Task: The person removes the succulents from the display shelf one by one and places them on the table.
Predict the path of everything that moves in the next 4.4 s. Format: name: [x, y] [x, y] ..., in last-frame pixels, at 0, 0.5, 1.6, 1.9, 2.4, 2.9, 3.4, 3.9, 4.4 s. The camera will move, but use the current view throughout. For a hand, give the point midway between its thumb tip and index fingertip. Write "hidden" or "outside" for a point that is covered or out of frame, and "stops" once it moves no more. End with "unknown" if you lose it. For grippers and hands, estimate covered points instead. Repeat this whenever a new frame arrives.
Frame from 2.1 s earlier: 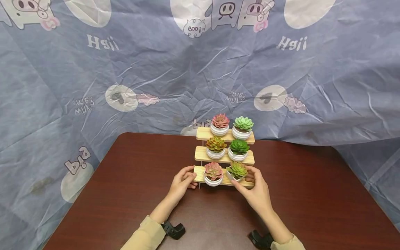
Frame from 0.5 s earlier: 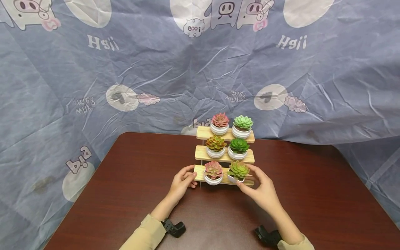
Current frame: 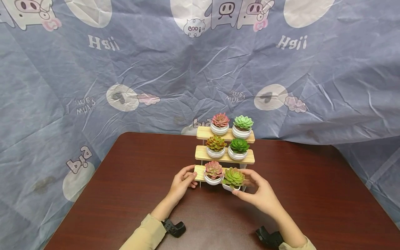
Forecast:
lime-green succulent in square white pot: [233, 179] [228, 186] [210, 205] [207, 208] [206, 212] stops
right hand: [240, 181] [234, 188] [216, 207] [214, 210] [212, 214] [213, 215] [213, 216] [213, 214] [217, 203]

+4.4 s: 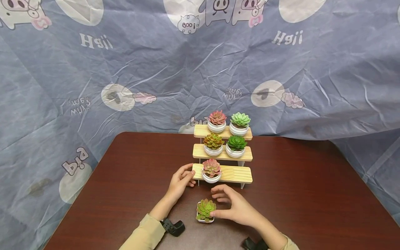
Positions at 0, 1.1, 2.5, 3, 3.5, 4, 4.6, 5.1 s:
right hand: [216, 201] [227, 186] [232, 173] [230, 172] [226, 171] [220, 172] stops

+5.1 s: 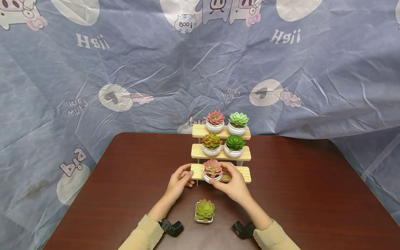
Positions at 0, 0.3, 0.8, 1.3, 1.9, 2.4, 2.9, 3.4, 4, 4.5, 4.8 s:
pale pink succulent in round white pot: [212, 171] [213, 171] [217, 173] [220, 175] [228, 181] [233, 187] [234, 193] [233, 197] [232, 201] stops
right hand: [217, 173] [218, 173] [222, 175] [225, 177] [233, 182] [238, 189] [239, 194] [237, 198] [237, 202] stops

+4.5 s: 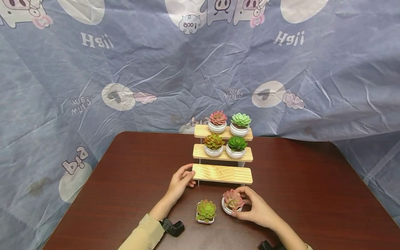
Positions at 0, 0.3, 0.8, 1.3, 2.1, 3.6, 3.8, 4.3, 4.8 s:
right hand: [237, 203] [237, 203] [238, 197] [245, 184] [253, 166] [250, 153] [249, 152] [245, 150] [243, 149]

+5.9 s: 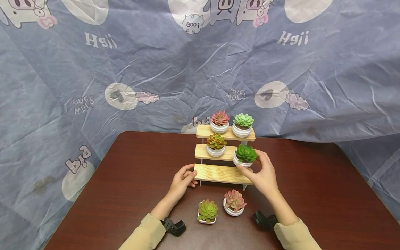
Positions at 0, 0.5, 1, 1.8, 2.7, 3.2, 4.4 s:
dark green succulent in round white pot: [244, 156] [247, 163] [249, 169] [254, 179] [262, 191] [262, 197] [260, 199]
right hand: [248, 159] [253, 165] [254, 171] [259, 180] [265, 193] [264, 198] [262, 201]

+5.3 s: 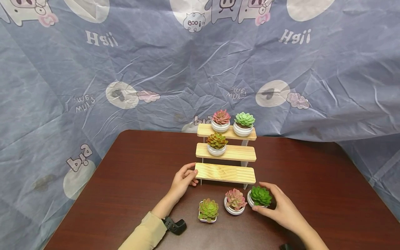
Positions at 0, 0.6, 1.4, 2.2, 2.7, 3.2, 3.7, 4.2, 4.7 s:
right hand: [261, 195] [259, 182] [253, 161] [242, 151] [235, 150] [227, 149] stops

